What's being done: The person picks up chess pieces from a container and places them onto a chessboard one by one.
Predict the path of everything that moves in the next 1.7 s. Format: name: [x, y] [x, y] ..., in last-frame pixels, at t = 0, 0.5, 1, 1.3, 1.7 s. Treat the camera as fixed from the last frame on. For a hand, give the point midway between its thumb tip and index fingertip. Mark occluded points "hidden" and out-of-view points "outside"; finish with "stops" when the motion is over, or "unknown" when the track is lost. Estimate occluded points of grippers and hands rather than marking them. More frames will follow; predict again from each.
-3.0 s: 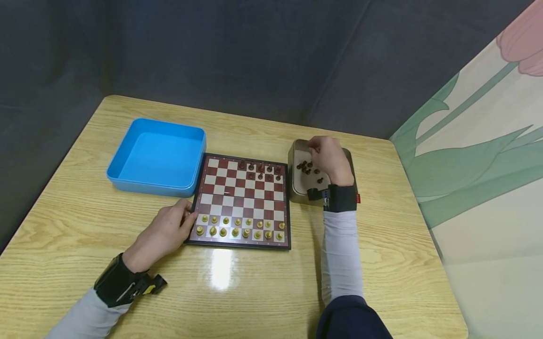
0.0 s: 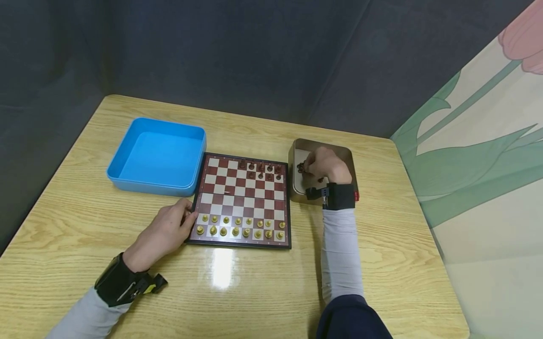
dark brown chess pawn: [307, 169] [307, 156] [299, 146] [288, 147] hidden
right hand: [313, 169] [314, 156] [306, 143] [295, 143] unknown

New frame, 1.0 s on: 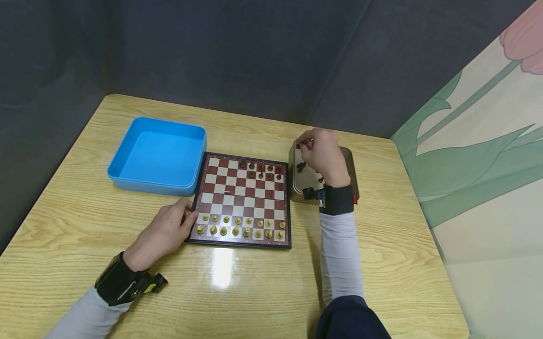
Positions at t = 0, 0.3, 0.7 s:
dark brown chess pawn: [300, 146] [288, 146] hidden

